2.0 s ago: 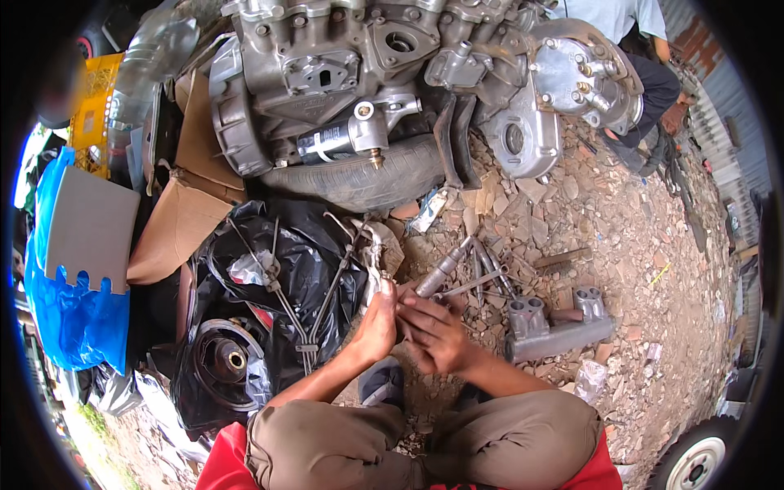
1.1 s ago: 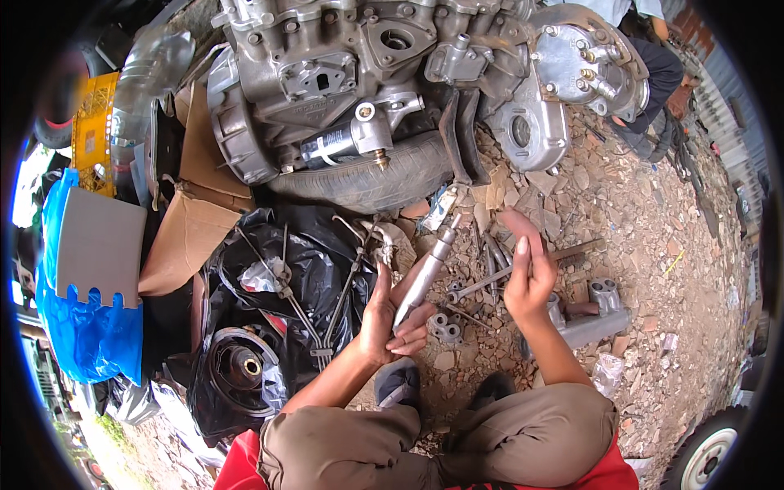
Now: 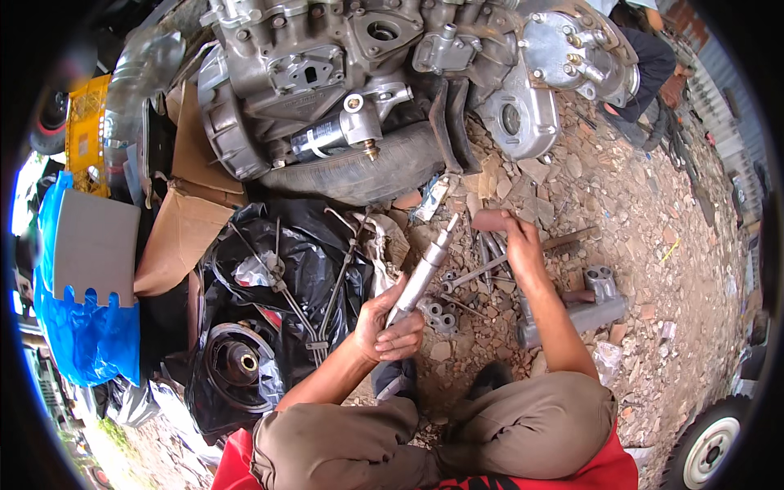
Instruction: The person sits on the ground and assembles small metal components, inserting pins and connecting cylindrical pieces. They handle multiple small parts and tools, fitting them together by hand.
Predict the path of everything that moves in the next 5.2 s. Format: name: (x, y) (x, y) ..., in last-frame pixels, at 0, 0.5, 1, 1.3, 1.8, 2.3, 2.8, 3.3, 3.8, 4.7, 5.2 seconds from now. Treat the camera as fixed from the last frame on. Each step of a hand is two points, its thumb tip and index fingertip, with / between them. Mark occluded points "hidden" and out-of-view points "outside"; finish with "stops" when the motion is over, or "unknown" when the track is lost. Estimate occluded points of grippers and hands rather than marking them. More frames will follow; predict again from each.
cylindrical metal fuel injector: (419, 278) (395, 259) (399, 263) (387, 258) (393, 255) (372, 256) (382, 279) (444, 275) (431, 289) (424, 297) (425, 297)
reddish-brown sandpaper piece: (492, 220) (484, 242) (422, 284) (411, 292) (418, 286) (437, 283) (447, 276) (488, 263) (511, 242) (449, 276) (450, 277)
left hand: (396, 276)/(429, 276) (380, 254)/(410, 233) (390, 257)/(421, 253) (383, 258)/(405, 264) (386, 254)/(413, 261) (360, 245)/(384, 246) (411, 264)/(407, 276) (423, 293)/(445, 263) (437, 279)/(442, 282) (430, 309)/(431, 270) (430, 314)/(435, 270)
right hand: (504, 214)/(487, 215) (482, 246)/(470, 236) (415, 296)/(409, 276) (405, 308)/(404, 287) (411, 302)/(411, 287) (446, 284)/(436, 279) (429, 287)/(424, 281) (497, 243)/(484, 242) (500, 245)/(497, 242) (438, 306)/(434, 261) (438, 307)/(431, 271)

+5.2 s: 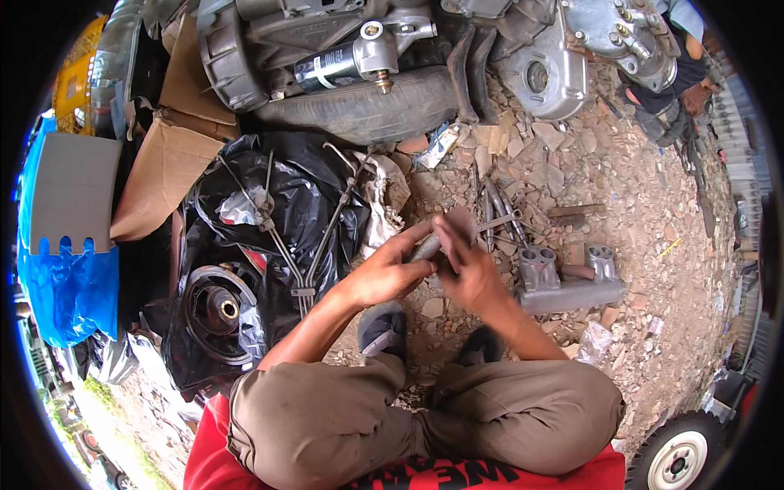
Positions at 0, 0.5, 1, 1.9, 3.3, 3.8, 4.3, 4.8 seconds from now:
cylindrical metal fuel injector: (428, 249) (428, 249) (432, 246) (412, 244) (412, 226) (408, 222) (424, 247) (416, 241)
reddish-brown sandpaper piece: (457, 229) (473, 214) (479, 209) (493, 212) (457, 230) (468, 249) (462, 256) (457, 258)
left hand: (432, 267)/(440, 220) (429, 270)/(437, 227) (434, 253)/(445, 231) (413, 218)/(433, 223) (420, 223)/(436, 211) (413, 221)/(421, 206) (441, 249)/(452, 236) (433, 243)/(445, 222)
right hand: (440, 261)/(438, 220) (450, 250)/(450, 206) (484, 217)/(476, 194) (493, 230)/(481, 217) (454, 253)/(452, 228) (472, 271)/(465, 249) (456, 276)/(454, 257) (441, 275)/(446, 240)

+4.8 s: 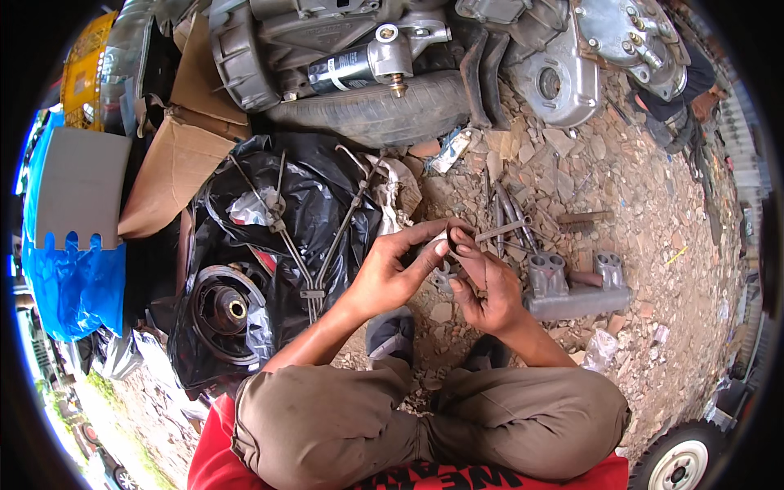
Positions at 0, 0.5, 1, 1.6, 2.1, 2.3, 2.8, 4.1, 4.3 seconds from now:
cylindrical metal fuel injector: (430, 245) (426, 236) (429, 248) (434, 243) (384, 196) (404, 219) (441, 257) (408, 223) (421, 228)
reddish-brown sandpaper piece: (470, 263) (476, 272) (459, 256) (463, 254) (460, 250) (472, 239) (467, 257) (506, 238) (503, 243)
left hand: (447, 248)/(459, 227) (435, 240)/(435, 214) (440, 251)/(444, 222) (441, 254)/(438, 225) (397, 202)/(402, 193) (419, 227)/(415, 208) (454, 263)/(447, 248) (411, 225)/(428, 223) (422, 231)/(440, 233)
right hand: (453, 279)/(460, 245) (483, 279)/(476, 255) (453, 272)/(474, 233) (460, 259)/(474, 225) (464, 259)/(473, 225) (468, 250)/(494, 208) (464, 264)/(481, 229) (511, 248)/(512, 223) (513, 254)/(514, 222)

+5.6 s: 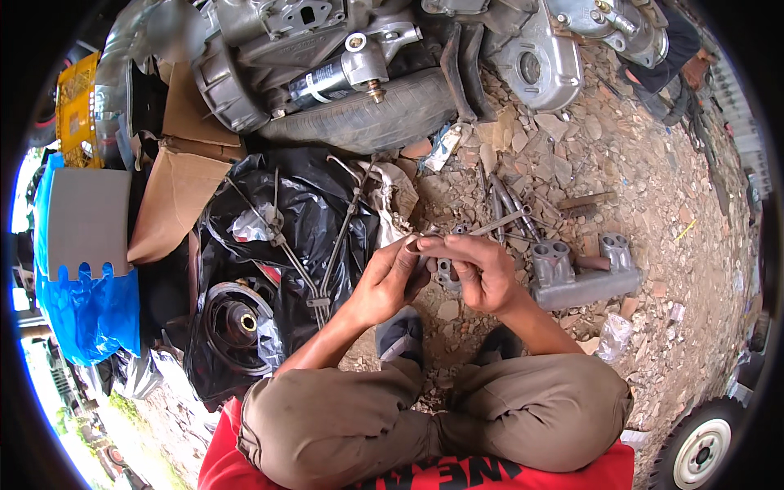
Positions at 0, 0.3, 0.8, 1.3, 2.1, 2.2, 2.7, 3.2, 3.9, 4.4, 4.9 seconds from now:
cylindrical metal fuel injector: (416, 269) (407, 260) (414, 261) (388, 282) (389, 276) (390, 290) (396, 303) (409, 293) (399, 252) (403, 244) (398, 244)
reddish-brown sandpaper piece: (436, 250) (464, 226) (433, 247) (469, 231) (475, 228) (471, 223) (447, 241) (421, 245) (458, 228) (449, 247) (451, 246)
left hand: (412, 238)/(436, 255) (394, 224)/(415, 272) (429, 258)/(425, 277) (401, 266)/(392, 286) (396, 287)/(381, 301) (405, 281)/(392, 296) (387, 321)/(374, 324) (394, 286)/(384, 304) (429, 231)/(432, 248) stops
right hand: (456, 259)/(449, 235) (475, 225)/(465, 210) (458, 259)/(445, 237) (481, 241)/(472, 226) (486, 232)/(471, 223) (490, 234)/(474, 223) (466, 247)/(453, 234) (440, 258)/(420, 243) (469, 239)/(467, 202) (446, 261)/(450, 231) (453, 252)/(458, 240)

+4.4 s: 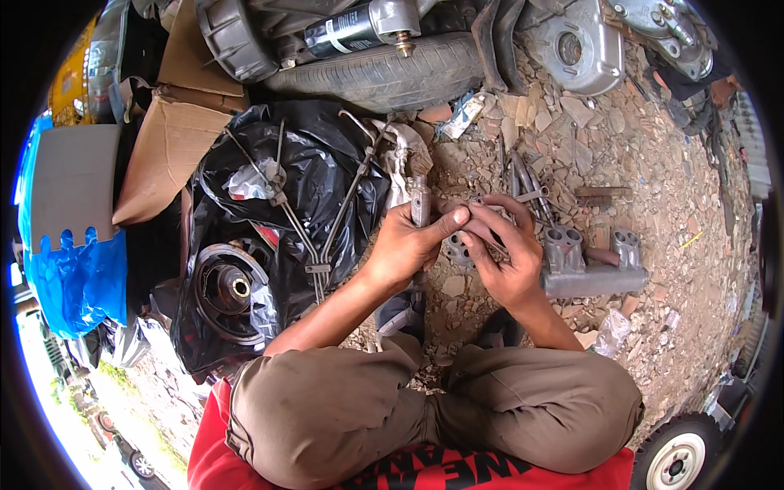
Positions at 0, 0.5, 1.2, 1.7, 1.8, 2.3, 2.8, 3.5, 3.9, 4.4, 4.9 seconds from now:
cylindrical metal fuel injector: (420, 213) (415, 212) (416, 213) (419, 214) (421, 208) (441, 251) (441, 232) (451, 244) (452, 243) (457, 245) (450, 236)
left hand: (457, 208)/(459, 215) (450, 206)/(453, 214) (456, 214)/(458, 212) (456, 209)/(454, 207) (444, 200)/(449, 202) (456, 221)/(478, 235) (443, 211)/(459, 236) (463, 225)/(464, 249) (467, 234)/(468, 249) (467, 231)/(469, 254) (458, 225)/(463, 252)
right hand: (467, 236)/(477, 204) (476, 228)/(482, 215) (480, 223)/(478, 210) (473, 230)/(474, 214) (481, 225)/(484, 211) (485, 235)/(487, 220) (487, 239)/(483, 220) (480, 233)/(485, 218) stops

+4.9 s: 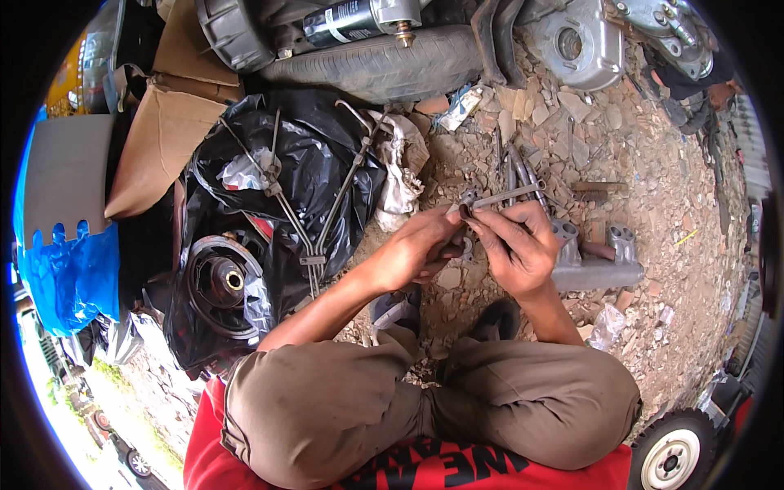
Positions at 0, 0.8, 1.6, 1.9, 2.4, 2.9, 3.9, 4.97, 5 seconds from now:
cylindrical metal fuel injector: (448, 227) (428, 223) (443, 231) (439, 229) (429, 236) (429, 235) (431, 236) (408, 227) (407, 231)
reddish-brown sandpaper piece: (466, 212) (496, 191) (470, 224) (459, 231) (472, 213) (461, 201) (489, 200) (479, 211) (491, 208)
left hand: (457, 216)/(462, 243) (429, 206)/(443, 230) (442, 223)/(459, 238) (437, 218)/(448, 239) (417, 213)/(434, 242) (423, 213)/(427, 248) (437, 210)/(448, 239) (404, 192)/(421, 231) (412, 199)/(423, 231)
right hand: (479, 225)/(482, 209) (502, 202)/(507, 183) (487, 223)/(480, 208) (481, 231)/(473, 211) (494, 220)/(488, 196) (489, 222)/(475, 197) (499, 214)/(506, 202) (488, 213)/(486, 199) (493, 208)/(494, 194)

